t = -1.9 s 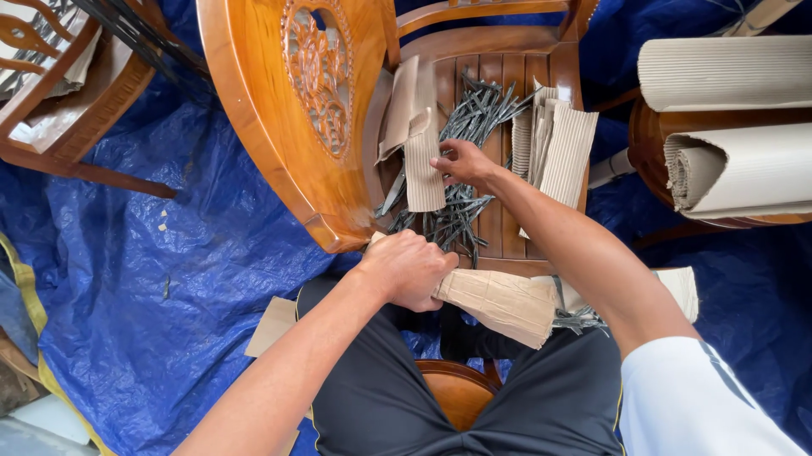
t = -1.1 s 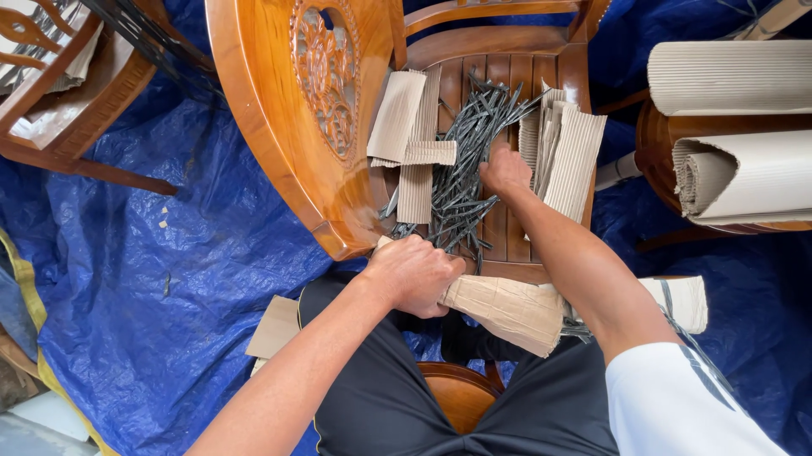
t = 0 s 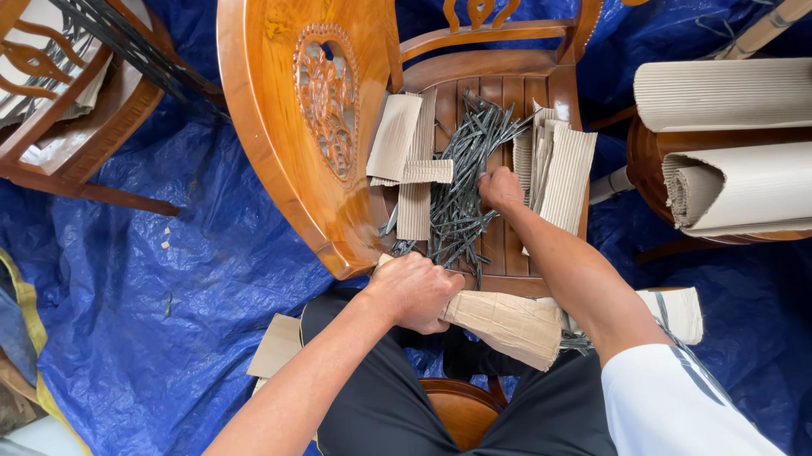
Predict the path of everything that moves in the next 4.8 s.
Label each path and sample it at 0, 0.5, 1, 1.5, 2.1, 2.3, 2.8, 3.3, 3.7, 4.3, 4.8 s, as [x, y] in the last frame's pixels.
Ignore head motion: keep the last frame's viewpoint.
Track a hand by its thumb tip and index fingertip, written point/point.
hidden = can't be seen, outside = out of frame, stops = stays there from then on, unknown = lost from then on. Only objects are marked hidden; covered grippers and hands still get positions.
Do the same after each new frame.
tan corrugated cardboard wrap: [469, 310] [471, 307] [491, 308] [500, 330] [507, 332] [508, 337] [491, 322] [489, 327] [490, 330] [481, 308] [482, 331]
gray plastic tie string: hidden hidden [570, 120] [507, 295] [501, 281] [505, 289] [511, 325] [466, 342] [456, 327] [449, 329] [465, 315]
left hand: [441, 321]/[440, 291] [443, 319]/[443, 291] [454, 307]/[452, 280] [467, 323]/[455, 283] [496, 337]/[489, 277] [497, 331]/[491, 282] [500, 329]/[492, 277] [499, 325]/[494, 271] [495, 324]/[498, 275] [488, 317]/[489, 258] [491, 258]/[493, 224]
right hand: [480, 174]/[487, 183] [494, 175]/[501, 184] [593, 189]/[582, 190] [508, 346]/[526, 288] [508, 347]/[522, 289] [513, 339]/[525, 291] [539, 372]/[524, 368] [481, 317]/[469, 317] [482, 287]/[481, 282] [474, 289]/[474, 289] [472, 295]/[472, 297]

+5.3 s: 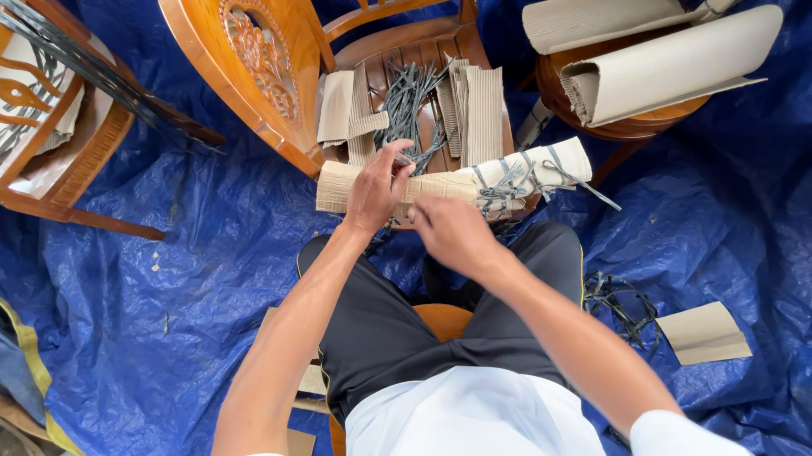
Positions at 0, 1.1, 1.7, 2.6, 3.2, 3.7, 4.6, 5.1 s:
gray plastic tie string: [410, 190] [403, 181] [405, 187] [421, 186] [428, 202] [425, 189] [427, 194] [427, 196]
left hand: [411, 165]/[408, 140] [421, 203]/[415, 187] [419, 198]/[386, 165] [422, 201]/[400, 169] [423, 199]/[407, 186] [420, 200]/[420, 177] [431, 197]/[414, 194] [429, 205]/[414, 197]
right hand: [412, 210]/[419, 213] [423, 184]/[411, 176] [419, 187]/[414, 182] [432, 191]/[432, 190] [440, 203]/[437, 188] [440, 201]/[435, 186] stops

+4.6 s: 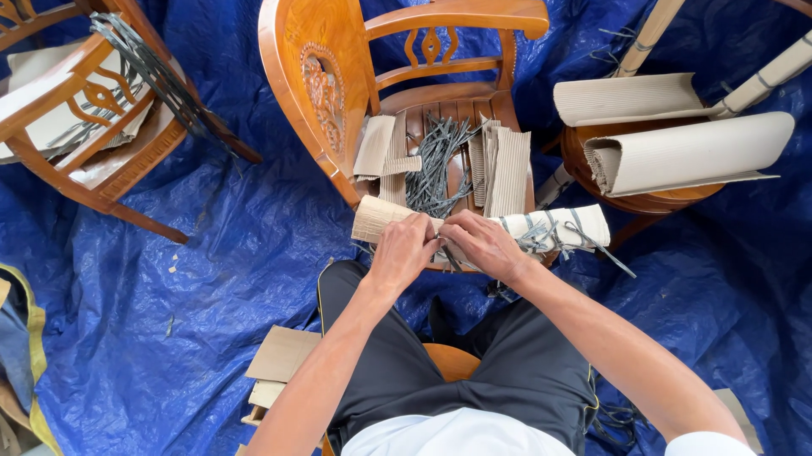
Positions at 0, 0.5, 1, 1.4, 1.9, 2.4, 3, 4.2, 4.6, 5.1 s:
left hand: [443, 242]/[428, 237] [440, 249]/[428, 239] [432, 267]/[427, 270] [425, 248]/[434, 260] [425, 252]/[433, 264] [425, 263]/[434, 264] [434, 235]/[435, 221] [429, 245]/[434, 236] stops
right hand: [453, 244]/[442, 231] [451, 244]/[444, 229] [453, 227]/[457, 220] [452, 212]/[460, 210] [454, 213]/[470, 205] [439, 264]/[431, 243] [439, 261]/[434, 250] [442, 253]/[445, 249] [444, 239]/[452, 243] [439, 240]/[443, 240]

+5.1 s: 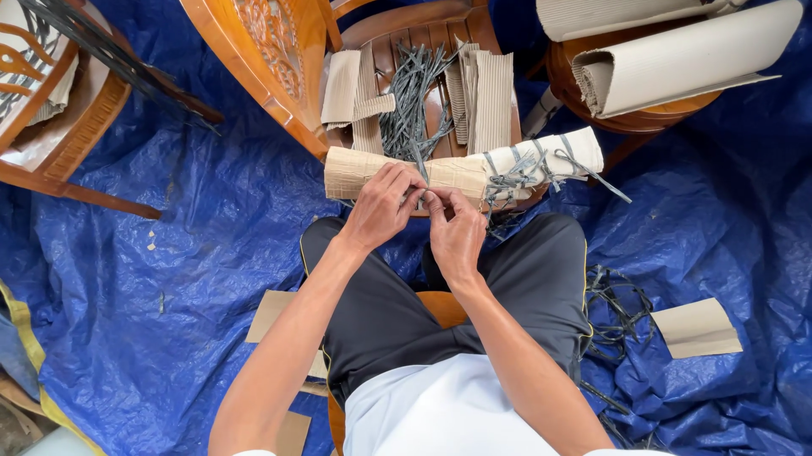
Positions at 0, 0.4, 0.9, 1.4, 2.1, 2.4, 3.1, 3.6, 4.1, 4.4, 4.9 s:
gray plastic tie string: hidden hidden hidden hidden hidden hidden hidden hidden [423, 156] [429, 18] [501, 199]
left hand: [419, 192]/[417, 185] [418, 192]/[415, 182] [412, 201]/[418, 187] [411, 205]/[413, 193] [403, 177]/[397, 174] [403, 177]/[398, 170] [379, 113]/[373, 117] [372, 113]/[365, 118] [373, 119]/[366, 124] [375, 116]/[370, 122] [421, 142]/[411, 127]
right hand: [427, 192]/[432, 190] [423, 197]/[423, 193] [426, 198]/[421, 200] [426, 200]/[421, 204] [425, 208]/[426, 217] [428, 213]/[430, 219] [432, 116]/[432, 119] [428, 149]/[423, 143] [424, 126]/[435, 130] [438, 44]/[439, 47] [490, 228]/[487, 232]

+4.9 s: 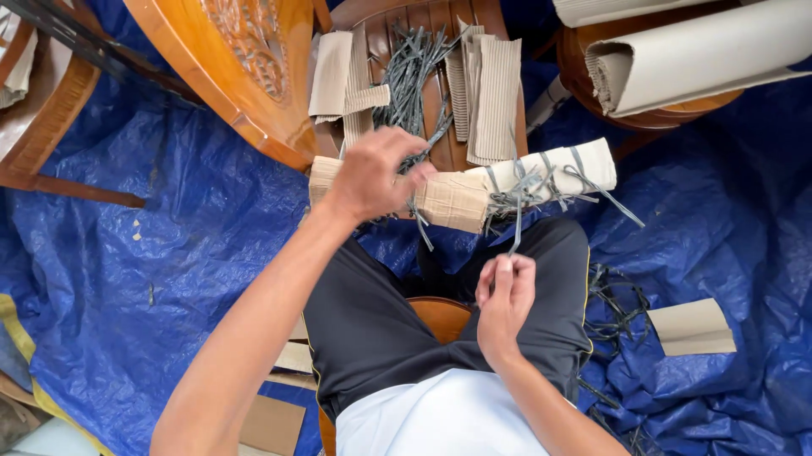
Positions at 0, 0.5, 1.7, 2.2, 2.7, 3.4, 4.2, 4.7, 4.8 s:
gray plastic tie string: [518, 228] [460, 248] [441, 239] [437, 252] [452, 231] [471, 210] [445, 204] stops
left hand: [435, 173]/[422, 152] [474, 228]/[460, 173] [449, 179]/[444, 183] [452, 150]/[447, 159] [460, 142]/[461, 142] [473, 205]/[483, 191] [464, 208]/[464, 205] [459, 196]/[456, 188] [458, 193]/[456, 186]
right hand: [504, 259]/[501, 263] [458, 262]/[453, 263] [444, 204]/[442, 204] [442, 215]/[439, 227] [460, 233]/[456, 244] [492, 238]/[489, 242] [470, 203]/[458, 196] [461, 216]/[454, 203] [457, 212]/[452, 201]

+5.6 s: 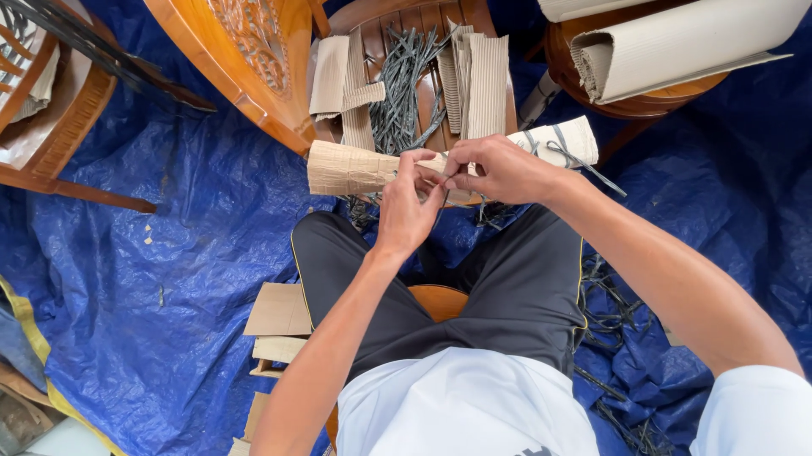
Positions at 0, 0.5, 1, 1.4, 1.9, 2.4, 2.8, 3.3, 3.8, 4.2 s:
gray plastic tie string: [441, 184] [448, 183] [458, 176] [449, 174] [447, 182] [451, 185] [446, 180] [449, 182] [451, 188] [447, 191]
left hand: [447, 187]/[433, 157] [444, 177]/[444, 182] [448, 194]/[450, 202] [443, 205]/[445, 215] [445, 204]/[445, 215] [444, 204]/[447, 211] [447, 177]/[441, 181] [439, 184]/[444, 166] [447, 194]/[439, 169] [440, 188]/[444, 174]
right hand: [453, 186]/[449, 180] [459, 188]/[455, 177] [462, 144]/[459, 162] [448, 129]/[454, 143] [447, 186]/[452, 179] [454, 175]/[455, 181] [451, 189]/[450, 184] [453, 192]/[458, 193] [463, 191]/[455, 186] [457, 200]/[455, 189]

